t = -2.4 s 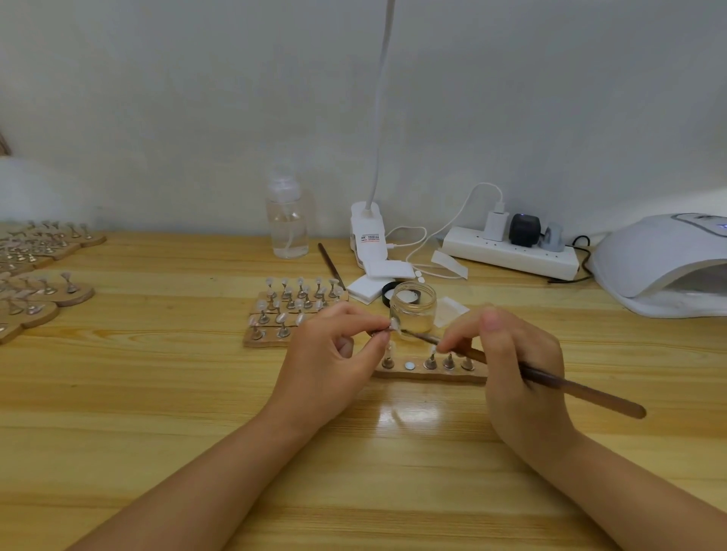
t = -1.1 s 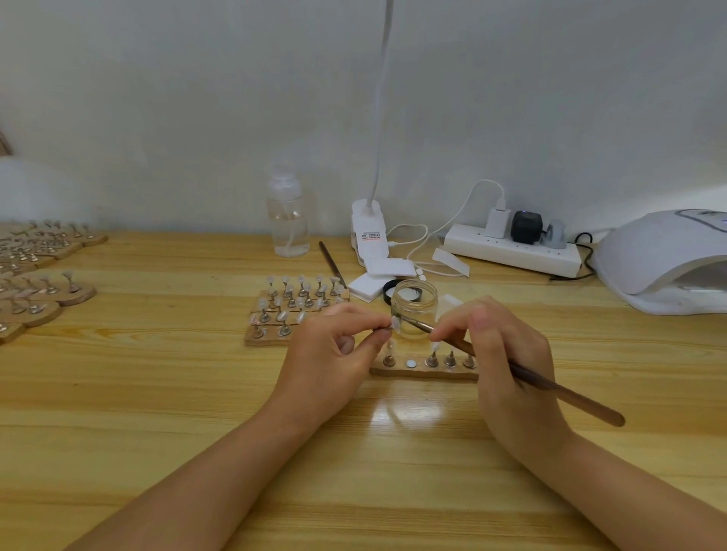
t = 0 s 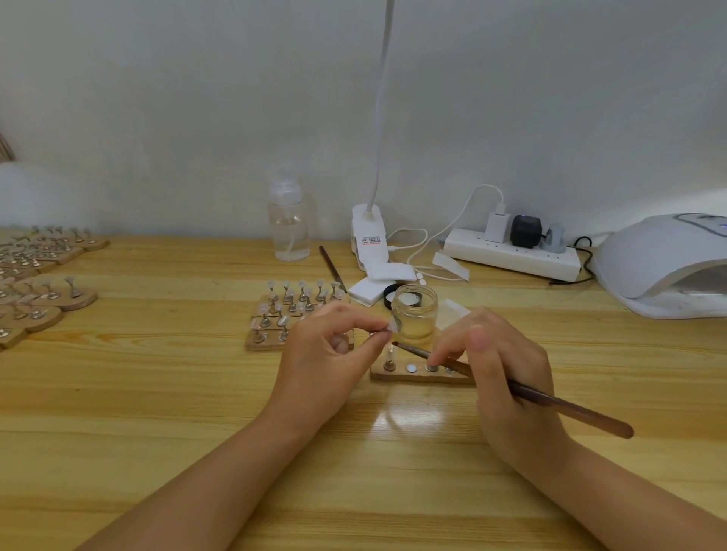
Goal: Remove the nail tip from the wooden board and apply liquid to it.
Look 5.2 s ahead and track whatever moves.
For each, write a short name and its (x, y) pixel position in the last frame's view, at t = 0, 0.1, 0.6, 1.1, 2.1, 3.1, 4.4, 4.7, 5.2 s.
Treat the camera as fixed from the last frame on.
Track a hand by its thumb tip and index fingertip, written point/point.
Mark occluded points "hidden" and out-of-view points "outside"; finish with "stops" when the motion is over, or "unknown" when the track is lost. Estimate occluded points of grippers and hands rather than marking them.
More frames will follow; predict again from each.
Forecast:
brown-handled nail brush: (513, 389) (509, 384) (498, 375) (498, 374) (516, 378) (494, 371) (502, 373) (501, 367) (493, 373)
right hand: (478, 313)/(429, 356) (467, 314)/(429, 348) (459, 313)/(427, 337) (464, 315)/(427, 342) (479, 316)/(437, 355) (452, 316)/(424, 340) (464, 313)/(424, 347) (470, 311)/(428, 339) (457, 319)/(421, 345)

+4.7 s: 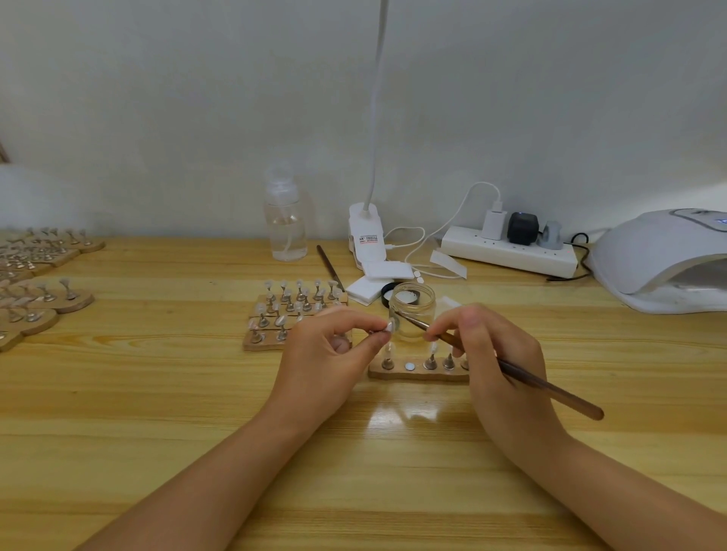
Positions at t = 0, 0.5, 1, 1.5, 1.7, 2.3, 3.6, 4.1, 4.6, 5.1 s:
brown-handled nail brush: (499, 364) (491, 370) (498, 375) (505, 373) (500, 372) (492, 371) (477, 360) (470, 365) (483, 364) (511, 370)
nail tip on metal stand: (384, 328) (383, 326) (380, 324) (378, 321) (378, 320) (381, 320) (417, 333) (414, 357) (417, 356) (417, 348)
left hand: (391, 335)/(398, 325) (387, 332)/(395, 321) (386, 331)/(395, 317) (383, 325)/(398, 311) (383, 324)/(400, 309) (378, 329)/(397, 313) (419, 353)/(412, 305) (414, 377)/(410, 325) (407, 372)/(406, 329) (408, 365)/(409, 345)
right hand: (468, 309)/(426, 337) (454, 316)/(418, 343) (458, 315)/(420, 347) (467, 315)/(426, 348) (465, 312)/(426, 335) (455, 313)/(419, 338) (407, 335)/(419, 313) (407, 350)/(417, 337) (428, 325)/(418, 329) (461, 311)/(420, 328)

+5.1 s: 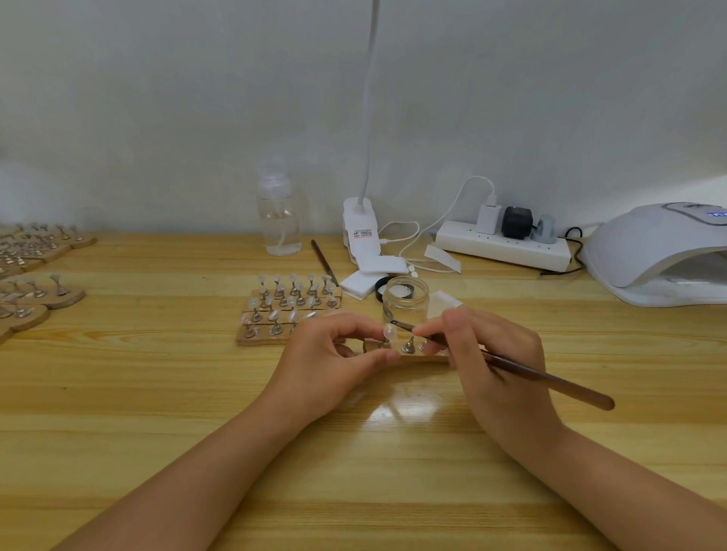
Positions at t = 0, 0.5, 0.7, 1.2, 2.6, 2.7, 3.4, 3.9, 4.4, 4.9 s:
brown-handled nail brush: (501, 362) (500, 359) (503, 361) (514, 335) (464, 374) (462, 377) (513, 245) (439, 236) (451, 235) (504, 222)
nail tip on metal stand: (424, 350) (424, 350) (424, 350) (424, 350) (421, 337) (416, 338) (385, 312) stops
left hand: (400, 358)/(401, 339) (398, 357)/(399, 342) (397, 358)/(397, 342) (396, 361)/(393, 320) (418, 351)/(427, 334) (419, 351)/(421, 329) (383, 327)/(399, 314) stops
right hand: (452, 304)/(412, 321) (450, 306)/(414, 340) (450, 306)/(415, 338) (464, 287)/(452, 285) (409, 341)/(418, 312) (405, 345)/(417, 311) (447, 226)/(425, 238) (389, 257)/(419, 262) (402, 251)/(429, 254) (450, 216)/(471, 237)

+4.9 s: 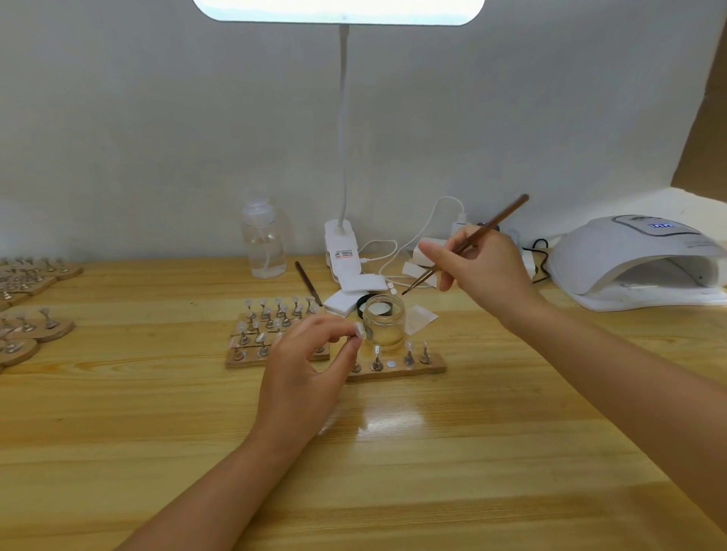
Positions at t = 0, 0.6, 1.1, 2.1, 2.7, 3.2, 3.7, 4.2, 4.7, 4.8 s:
brown-handled nail brush: (465, 244) (465, 389) (455, 382) (456, 386) (452, 382) (460, 387) (452, 381) (463, 384) (451, 382) (452, 382)
right hand: (418, 240)/(437, 258) (415, 335)/(395, 355) (421, 328)/(390, 345) (424, 328)/(391, 352) (418, 330)/(387, 346) (424, 326)/(393, 361) (418, 328)/(387, 350) (428, 327)/(394, 361) (418, 327)/(387, 348) (418, 327)/(386, 351)

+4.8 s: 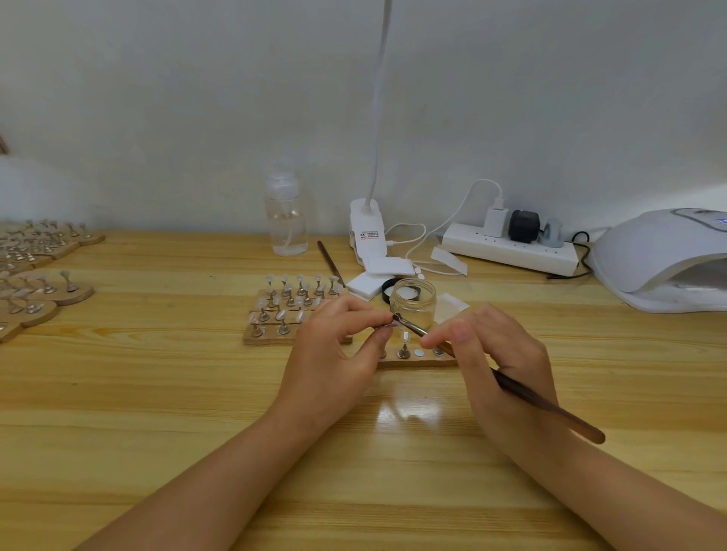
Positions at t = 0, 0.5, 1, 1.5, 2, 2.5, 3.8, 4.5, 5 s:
brown-handled nail brush: (499, 377) (530, 378) (503, 380) (527, 385) (503, 377) (501, 373) (524, 385) (513, 382) (507, 375)
left hand: (391, 329)/(403, 313) (395, 328)/(405, 317) (398, 333)/(402, 326) (395, 331)/(399, 324) (394, 332)/(398, 325) (396, 334)/(402, 328) (396, 335)/(404, 329) (397, 334)/(406, 326) (395, 327)/(407, 313)
right hand: (464, 312)/(421, 337) (497, 314)/(447, 346) (462, 314)/(426, 340) (488, 319)/(438, 360) (467, 310)/(421, 342) (460, 314)/(424, 340) (473, 318)/(436, 356) (471, 319)/(429, 353) (465, 312)/(433, 331)

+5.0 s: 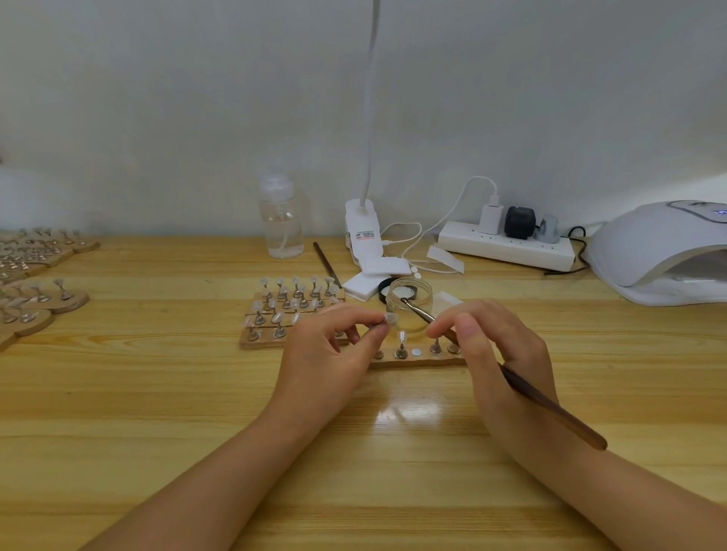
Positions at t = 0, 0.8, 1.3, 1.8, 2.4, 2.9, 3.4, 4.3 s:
brown-handled nail brush: (503, 373) (514, 375) (513, 374) (520, 376) (520, 377) (504, 370) (493, 367) (497, 370)
right hand: (460, 310)/(428, 330) (474, 316)/(426, 354) (477, 310)/(424, 340) (478, 313)/(426, 353) (473, 313)/(427, 355) (461, 309)/(421, 340) (454, 311)/(418, 335) (462, 311)/(419, 341)

